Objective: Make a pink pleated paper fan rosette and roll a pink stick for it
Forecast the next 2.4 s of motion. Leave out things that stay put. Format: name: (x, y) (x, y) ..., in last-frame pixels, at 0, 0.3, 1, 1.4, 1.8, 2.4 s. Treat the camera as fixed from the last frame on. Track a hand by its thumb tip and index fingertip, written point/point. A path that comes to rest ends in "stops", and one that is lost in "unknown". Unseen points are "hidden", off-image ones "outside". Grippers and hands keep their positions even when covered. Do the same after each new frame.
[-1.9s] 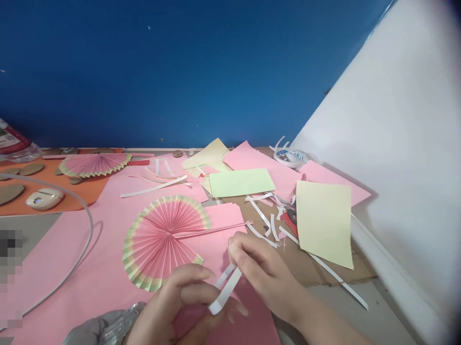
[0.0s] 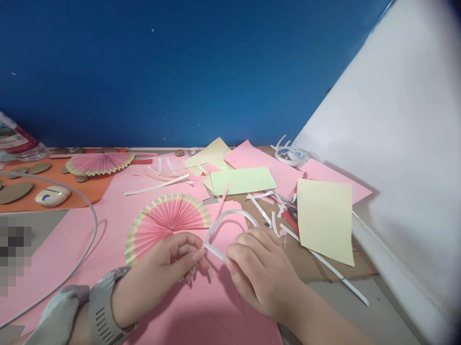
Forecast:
white tape strip: (220, 230) (228, 221) (218, 226) (216, 228) (213, 231) (219, 238)
thin rolled pink paper stick: (215, 220) (186, 182) (166, 190) stops
left hand: (208, 247)/(203, 262) (179, 215)/(179, 214) (150, 202)/(154, 183) (174, 219)/(176, 214) (195, 245)/(197, 252) (194, 243)/(197, 252)
right hand: (232, 257)/(231, 264) (234, 239)/(236, 246) (222, 254)/(229, 264) (220, 260)/(227, 267) (215, 264)/(225, 272) (224, 243)/(220, 234)

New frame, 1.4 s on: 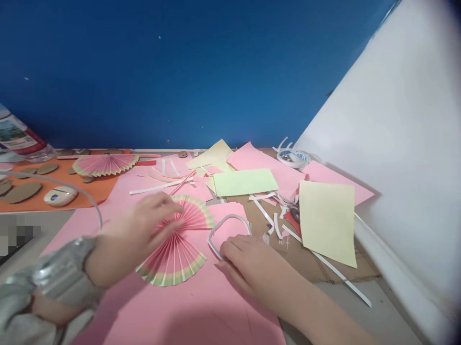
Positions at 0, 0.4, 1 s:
white tape strip: (220, 228) (217, 231) (222, 238)
left hand: (179, 219)/(180, 215) (199, 245)/(200, 252) (198, 243)/(201, 251)
right hand: (224, 259)/(230, 267) (219, 263)/(228, 271) (228, 243)/(224, 234)

